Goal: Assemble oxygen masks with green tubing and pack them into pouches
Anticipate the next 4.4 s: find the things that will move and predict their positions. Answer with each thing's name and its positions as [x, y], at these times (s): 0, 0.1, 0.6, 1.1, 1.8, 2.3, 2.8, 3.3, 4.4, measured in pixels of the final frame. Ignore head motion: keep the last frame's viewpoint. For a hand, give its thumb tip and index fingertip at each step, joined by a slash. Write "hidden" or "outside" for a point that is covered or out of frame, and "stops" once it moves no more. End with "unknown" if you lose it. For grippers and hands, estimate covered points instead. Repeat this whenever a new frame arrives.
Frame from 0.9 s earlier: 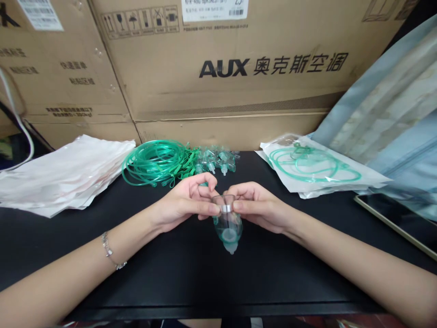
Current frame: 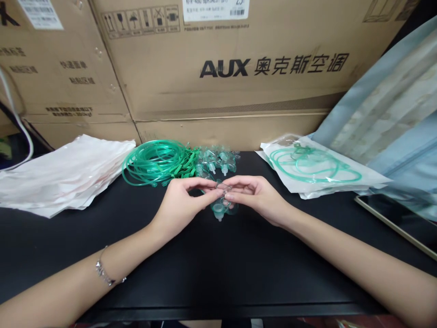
clear green oxygen mask: [221, 200] [221, 200] [221, 201] [238, 216] [235, 199] [232, 199] [232, 190] [225, 192] [225, 192]
left hand: [225, 191]/[221, 187] [225, 193]/[222, 188] [226, 193]/[223, 188] [245, 217]/[235, 194] [229, 204]/[228, 196] [222, 201]/[226, 192] [216, 202]/[222, 201] [210, 211]/[217, 209] [203, 234]/[218, 207]
right hand: [225, 197]/[219, 188] [224, 198]/[219, 188] [224, 198]/[215, 184] [229, 187]/[225, 184] [230, 185]/[230, 186] [228, 185]/[227, 183] [234, 178]/[230, 175] [234, 173]/[223, 171] [242, 209]/[232, 190]

